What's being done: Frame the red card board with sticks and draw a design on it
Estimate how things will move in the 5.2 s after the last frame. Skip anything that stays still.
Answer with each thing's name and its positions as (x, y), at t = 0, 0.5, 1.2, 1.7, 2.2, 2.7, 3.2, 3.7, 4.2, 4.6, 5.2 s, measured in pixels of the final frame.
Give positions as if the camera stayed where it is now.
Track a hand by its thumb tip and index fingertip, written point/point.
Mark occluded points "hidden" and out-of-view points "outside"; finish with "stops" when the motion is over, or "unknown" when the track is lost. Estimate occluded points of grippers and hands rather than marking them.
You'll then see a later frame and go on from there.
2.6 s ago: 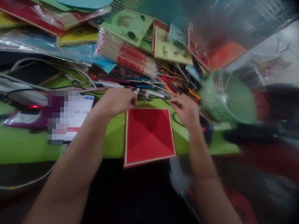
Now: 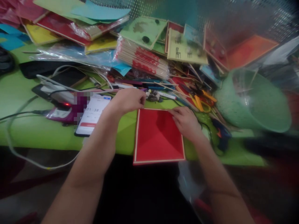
right hand: (175, 116)/(166, 110) (174, 117)/(166, 110) (178, 114)/(173, 113) (178, 114)/(173, 112) (177, 115)/(173, 113) (180, 112)/(176, 110) (184, 109)/(180, 109) (179, 113)/(175, 111) (177, 115)/(174, 112) (175, 116)/(172, 112) (175, 116)/(171, 111)

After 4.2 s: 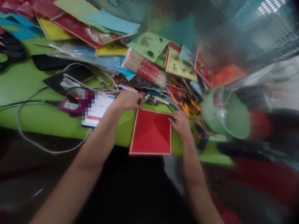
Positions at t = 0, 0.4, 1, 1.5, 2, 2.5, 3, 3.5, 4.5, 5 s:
left hand: (139, 106)/(139, 105) (139, 107)/(139, 104) (140, 107)/(139, 105) (139, 107)/(139, 105) (143, 107)/(143, 106) (147, 105)/(149, 107) (137, 113)/(142, 110) (139, 114)/(142, 110) (150, 118)/(151, 112) (148, 117)/(149, 111)
right hand: (169, 118)/(166, 115) (167, 119)/(165, 115) (167, 119)/(164, 114) (167, 119)/(163, 113) (163, 119)/(160, 112) (161, 121)/(158, 113) (166, 119)/(163, 114) (167, 118)/(164, 114) (159, 121)/(157, 113) (165, 118)/(163, 114)

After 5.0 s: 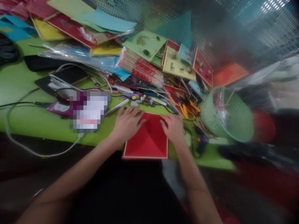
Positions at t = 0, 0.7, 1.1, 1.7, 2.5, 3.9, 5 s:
left hand: (144, 119)/(145, 112) (143, 118)/(143, 112) (143, 118)/(143, 112) (145, 119)/(146, 114) (143, 117)/(143, 114) (136, 117)/(137, 114) (146, 123)/(147, 115)

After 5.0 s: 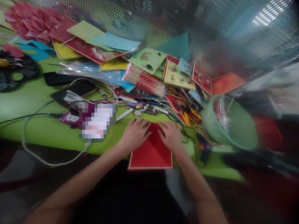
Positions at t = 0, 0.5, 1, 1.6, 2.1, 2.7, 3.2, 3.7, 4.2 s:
left hand: (150, 131)/(150, 123) (149, 129)/(149, 122) (147, 128)/(147, 122) (149, 131)/(151, 124) (155, 121)/(154, 118) (147, 130)/(146, 127) (146, 129)/(147, 122) (139, 123)/(141, 120) (140, 125)/(142, 122)
right hand: (159, 130)/(158, 123) (163, 127)/(162, 124) (164, 127)/(163, 124) (161, 127)/(160, 123) (105, 139)/(105, 138) (149, 124)/(145, 120) (166, 130)/(163, 124) (168, 131)/(166, 125) (175, 128)/(173, 125)

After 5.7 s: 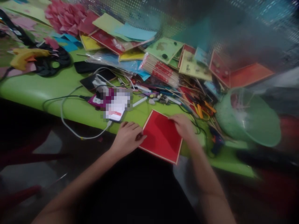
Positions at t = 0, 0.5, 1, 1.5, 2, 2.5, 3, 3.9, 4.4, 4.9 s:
red cardboard square with stick border: (162, 136) (162, 133) (167, 130) (167, 130) (167, 130) (167, 130) (167, 128) (162, 126) (159, 119) (159, 119)
blue pen: hidden hidden hidden (183, 105) (189, 108) (186, 112) (202, 107) (181, 116) (171, 121) (168, 120)
left hand: (143, 135)/(139, 138) (154, 110)/(156, 104) (154, 110)/(157, 108) (154, 107)/(153, 109) (165, 105)/(171, 94) (173, 112)/(172, 112) (159, 109)/(158, 111) (153, 130)/(153, 131) stops
right hand: (176, 120)/(167, 120) (186, 120)/(182, 116) (188, 109)/(185, 105) (186, 108)/(187, 106) (187, 110)/(184, 107) (186, 111)/(182, 110) (209, 101)/(203, 105) (181, 114)/(177, 113) (167, 119)/(167, 118) (164, 118)/(165, 118)

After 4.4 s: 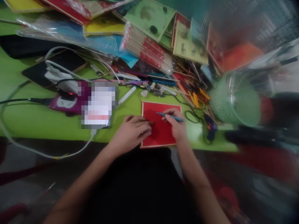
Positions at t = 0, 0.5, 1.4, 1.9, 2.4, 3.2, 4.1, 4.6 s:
blue pen: (170, 116) (166, 116) (167, 116) (170, 109) (169, 113) (165, 113) (175, 114) (164, 122)
left hand: (150, 131)/(150, 132) (149, 132)/(150, 132) (150, 131)/(149, 131) (151, 129)/(153, 127) (152, 130)/(153, 128) (151, 129)/(153, 128) (148, 124)/(149, 123) (147, 125)/(149, 123)
right hand: (166, 115)/(165, 113) (162, 115)/(163, 114) (162, 115)/(164, 114) (167, 108)/(167, 107) (163, 111)/(166, 111) (159, 112)/(161, 112) (172, 112)/(173, 112) (158, 121)/(159, 121)

